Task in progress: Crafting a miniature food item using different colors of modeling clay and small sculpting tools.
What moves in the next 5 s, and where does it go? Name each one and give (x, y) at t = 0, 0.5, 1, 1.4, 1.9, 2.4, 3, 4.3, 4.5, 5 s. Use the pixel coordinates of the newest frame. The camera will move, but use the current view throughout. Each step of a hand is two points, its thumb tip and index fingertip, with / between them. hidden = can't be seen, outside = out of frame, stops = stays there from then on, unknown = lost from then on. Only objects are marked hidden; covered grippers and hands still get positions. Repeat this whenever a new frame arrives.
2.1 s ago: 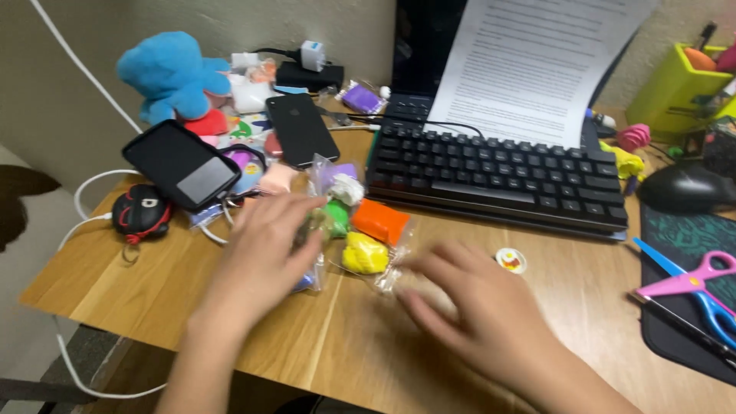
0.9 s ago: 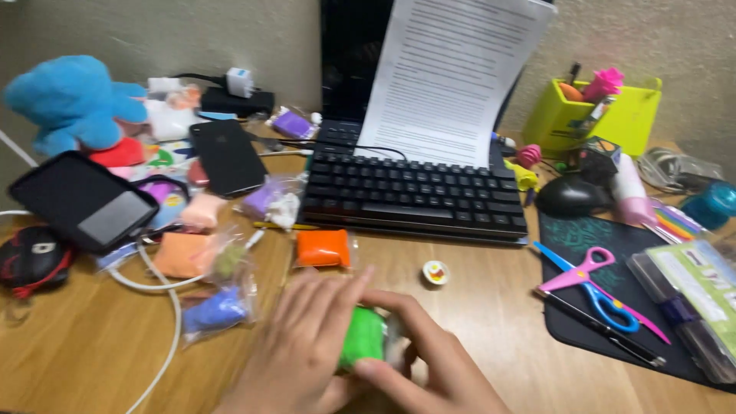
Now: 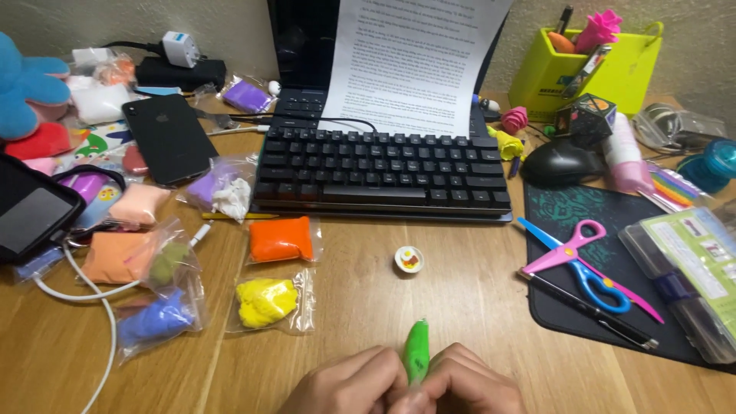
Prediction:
bag of bright green clay: (416, 351) (418, 331) (406, 300) (408, 315) (406, 319) (408, 325) (407, 327) (371, 245) (374, 231) (391, 263)
left hand: (417, 388)/(381, 406) (413, 346)/(405, 366) (421, 331)/(425, 257) (419, 320)/(435, 259) (410, 345)/(431, 260) (415, 357)/(432, 264) (414, 355)/(436, 272) (406, 255)/(392, 217) (408, 243)/(393, 203) (424, 280)/(419, 229)
right hand: (401, 381)/outside (445, 345)/(445, 358) (442, 293)/(453, 284) (421, 301)/(419, 299) (427, 302)/(417, 303) (435, 315)/(426, 307) (427, 325)/(425, 312) (442, 226)/(436, 236) (460, 213)/(467, 242) (471, 225)/(471, 265)

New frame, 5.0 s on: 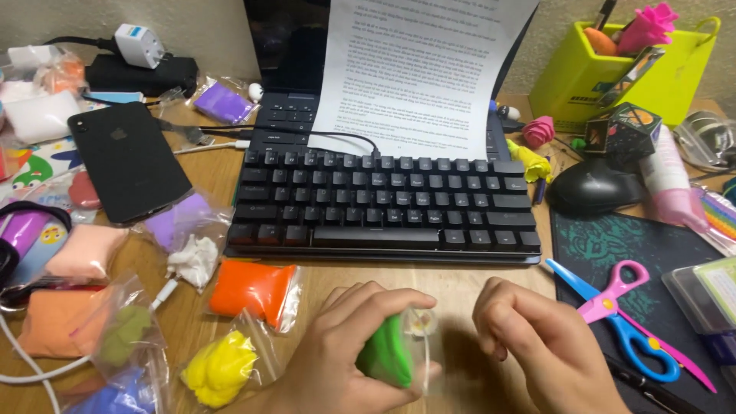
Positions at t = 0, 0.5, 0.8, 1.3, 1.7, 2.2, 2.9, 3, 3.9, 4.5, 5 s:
bag of bright green clay: (392, 350) (416, 353) (418, 357) (413, 351) (407, 343) (409, 347) (405, 354) (405, 357) (368, 317) (403, 359) (407, 357)
left hand: (435, 372)/(429, 307) (437, 387)/(440, 298) (432, 376)/(437, 300) (430, 375)/(427, 301) (436, 372)/(415, 291) (437, 381)/(415, 292) (440, 407)/(418, 302) (441, 409)/(419, 309) (404, 352)/(381, 277) (438, 400)/(430, 310) (440, 386)/(433, 309)
right hand: (497, 304)/(495, 350) (441, 358)/(434, 342) (433, 361)/(427, 352) (434, 357)/(431, 352) (455, 331)/(438, 334) (454, 339)/(451, 342) (477, 327)/(470, 336) (481, 327)/(479, 341) (443, 325)/(449, 325) (453, 366)/(452, 345) (434, 365)/(428, 340)

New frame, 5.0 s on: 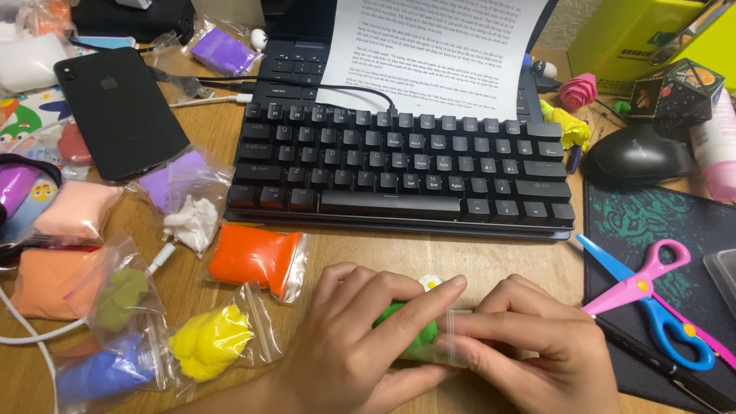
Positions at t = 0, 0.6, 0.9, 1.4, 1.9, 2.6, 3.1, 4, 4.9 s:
bag of bright green clay: (421, 334) (419, 326) (420, 332) (422, 330) (419, 332) (412, 321) stops
left hand: (457, 366)/(455, 285) (457, 356)/(444, 267) (455, 358)/(454, 278) (453, 354)/(449, 273) (453, 359)/(449, 275) (455, 370)/(435, 263) stops
right hand: (450, 343)/(445, 317) (463, 327)/(447, 305) (448, 335)/(441, 317) (455, 331)/(441, 311) (452, 330)/(450, 323) (518, 276)/(510, 313) (505, 292)/(482, 291) (512, 285)/(488, 296) (507, 282)/(502, 302)

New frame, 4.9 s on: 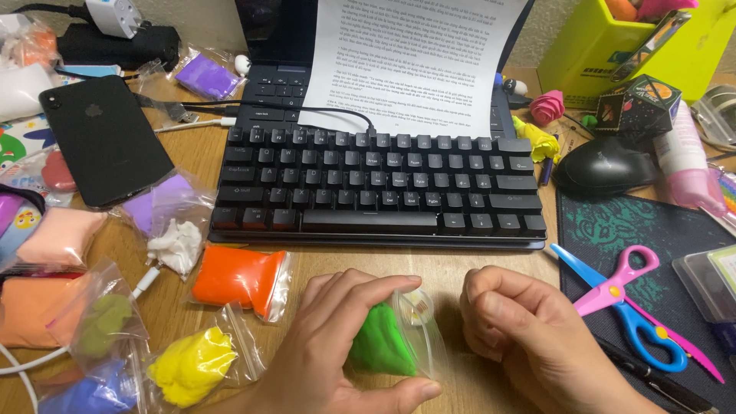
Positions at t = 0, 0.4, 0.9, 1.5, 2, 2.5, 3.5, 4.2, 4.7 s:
bag of bright green clay: (389, 339) (391, 357) (394, 380) (397, 407) stops
left hand: (433, 389)/(413, 284) (417, 413)/(427, 402) (419, 405)/outside (419, 380)/(413, 355) (416, 384)/(427, 373) (418, 373)/(420, 362) (402, 319)/(403, 311) (418, 323)/(424, 312) (421, 327)/(423, 312)
right hand: (482, 296)/(479, 316) (488, 287)/(487, 320) (452, 307)/(439, 307) (450, 375)/(446, 366) (438, 396)/(431, 379) (436, 375)/(433, 371) (443, 311)/(442, 313) (448, 310)/(436, 312) (450, 307)/(437, 310)

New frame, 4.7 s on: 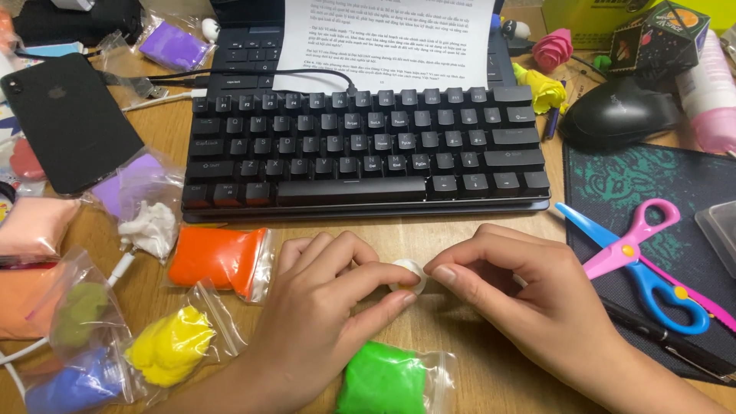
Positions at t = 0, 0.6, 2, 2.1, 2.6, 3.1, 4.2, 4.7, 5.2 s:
tiny piece of green clay: hidden hidden (413, 280) (411, 289) (415, 300) (423, 326) hidden hidden hidden
left hand: (411, 298)/(412, 281) (390, 272)/(395, 269) (394, 290)/(396, 283) (398, 292)/(397, 285) (404, 306)/(404, 295) (406, 329)/(410, 312) (400, 303)/(401, 296) (402, 314)/(406, 304) (386, 296)/(387, 254)
right hand: (440, 275)/(429, 279) (447, 268)/(435, 273) (434, 284)/(423, 286) (429, 293)/(417, 292) (424, 307)/(417, 308) (430, 324)/(440, 321) (445, 303)/(436, 283) (418, 320)/(416, 300) (445, 290)/(455, 296)

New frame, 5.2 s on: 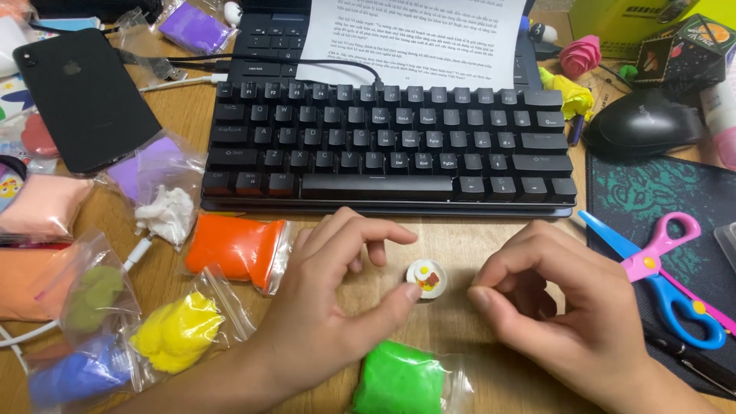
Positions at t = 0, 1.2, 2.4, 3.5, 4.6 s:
bag of bright green clay: (406, 381) (406, 381) (406, 381) (406, 381) (398, 352)
left hand: (412, 292)/(415, 250) (406, 297)/(417, 267) (406, 294)/(418, 269) (405, 293)/(418, 268) (446, 398)/(415, 305)
right hand: (472, 289)/(482, 296) (438, 298)/(439, 290) (442, 302)/(440, 298) (437, 296)/(430, 288) (460, 359)/(443, 351)

